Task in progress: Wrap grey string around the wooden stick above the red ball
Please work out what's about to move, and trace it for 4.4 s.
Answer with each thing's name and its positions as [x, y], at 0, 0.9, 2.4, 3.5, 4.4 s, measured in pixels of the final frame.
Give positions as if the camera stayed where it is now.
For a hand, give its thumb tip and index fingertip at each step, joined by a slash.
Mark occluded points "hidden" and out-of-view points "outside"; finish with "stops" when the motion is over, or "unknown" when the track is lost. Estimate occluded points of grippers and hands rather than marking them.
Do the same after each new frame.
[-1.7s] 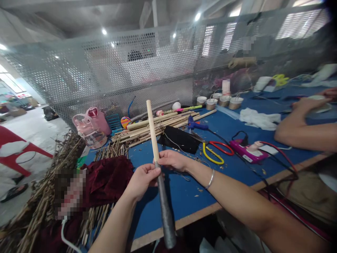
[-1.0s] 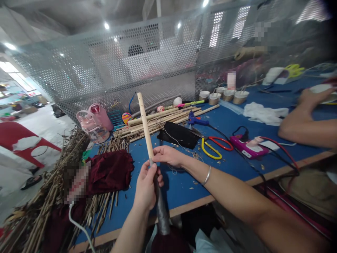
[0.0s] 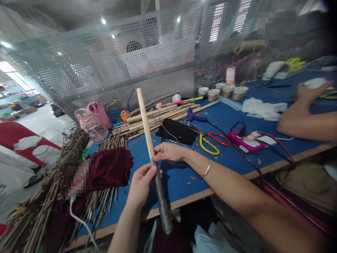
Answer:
left hand: [157, 166]/[159, 166] [162, 169]/[163, 167] [160, 171]/[157, 171] [154, 169]/[153, 171] [151, 169]/[159, 169]

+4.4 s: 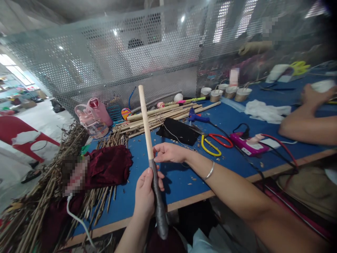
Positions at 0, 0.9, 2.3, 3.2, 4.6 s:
left hand: [152, 168]/[159, 168] [153, 167]/[154, 164] [146, 160]/[147, 164] [144, 161]/[148, 163] [157, 167]/[158, 165]
right hand: [154, 162]/[152, 161] [151, 161]/[151, 160] [151, 148]/[148, 140] [148, 159]/[153, 160] [152, 161]/[150, 162]

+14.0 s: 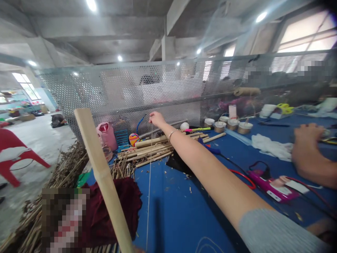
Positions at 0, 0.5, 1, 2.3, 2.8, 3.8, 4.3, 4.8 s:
wooden stick with grey wrapping and red ball: hidden hidden outside [166, 200] [168, 200] [166, 200] [173, 205] [175, 206]
grey string: [150, 179] [154, 168] [165, 203] [197, 231] [196, 226] [192, 222] [207, 236] [205, 235]
right hand: [149, 119]/[149, 118] [160, 79]/[159, 77] [186, 134]/[189, 133] [166, 175]/[167, 176] [171, 184]/[173, 186] [168, 189]/[171, 191] [172, 193]/[166, 191] [173, 195]/[165, 195]

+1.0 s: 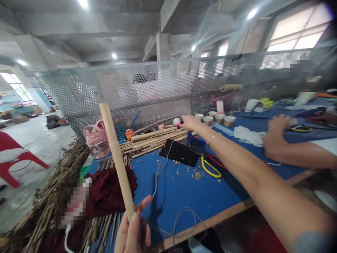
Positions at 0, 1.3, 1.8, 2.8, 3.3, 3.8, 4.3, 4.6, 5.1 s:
wooden stick with grey wrapping and red ball: [132, 214] [155, 175] [157, 176] [156, 176] [161, 180] [162, 181] [162, 180] [161, 182] [160, 183]
grey string: [156, 183] [176, 194] [176, 191] [173, 188] [184, 198] [184, 198] [182, 197] stops
left hand: [138, 209]/[146, 205] [157, 156]/[158, 164] [153, 160]/[159, 165] [156, 170]/[156, 167] [151, 164]/[167, 178] [167, 182]/[165, 182] [166, 177]/[164, 180] [166, 180]/[161, 182] [167, 184]/[162, 184]
right hand: [174, 127]/[176, 125] [154, 157]/[156, 159] [158, 164]/[161, 166] [157, 167]/[159, 170] [159, 170]/[156, 171] [161, 172]/[156, 174] stops

